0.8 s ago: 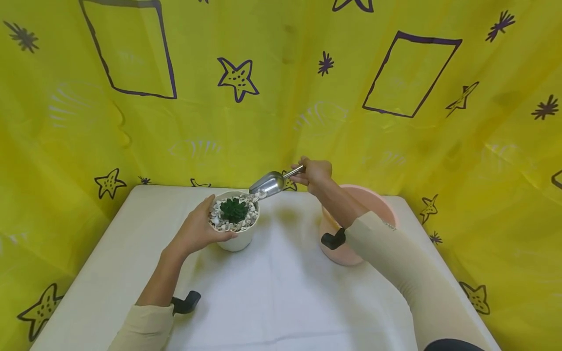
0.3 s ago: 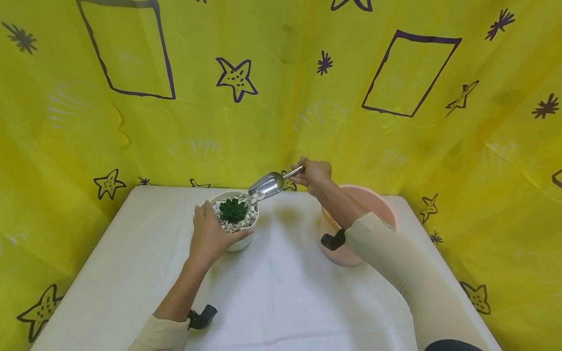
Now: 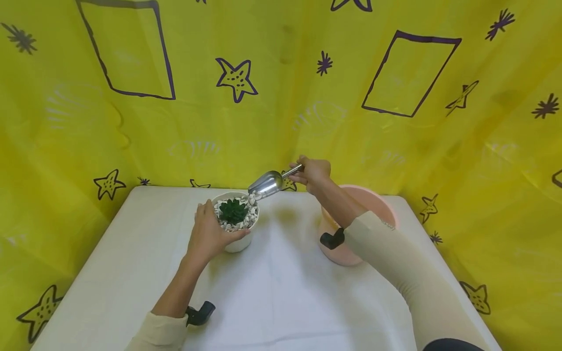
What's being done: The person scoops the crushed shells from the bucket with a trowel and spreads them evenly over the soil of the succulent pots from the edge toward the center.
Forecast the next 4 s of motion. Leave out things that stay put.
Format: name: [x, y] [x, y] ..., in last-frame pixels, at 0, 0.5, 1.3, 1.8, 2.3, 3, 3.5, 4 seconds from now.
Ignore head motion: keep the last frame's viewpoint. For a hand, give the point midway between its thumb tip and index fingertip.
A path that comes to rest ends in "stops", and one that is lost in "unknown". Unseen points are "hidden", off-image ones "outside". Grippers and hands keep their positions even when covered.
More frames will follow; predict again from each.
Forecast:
metal scoop trowel: [270, 182] [268, 182] [257, 182] [256, 179] [259, 175] [282, 172] [336, 178] [367, 206]
right hand: [303, 158] [301, 158] [289, 157] [287, 153] [285, 148] [318, 146] [379, 156] [406, 178]

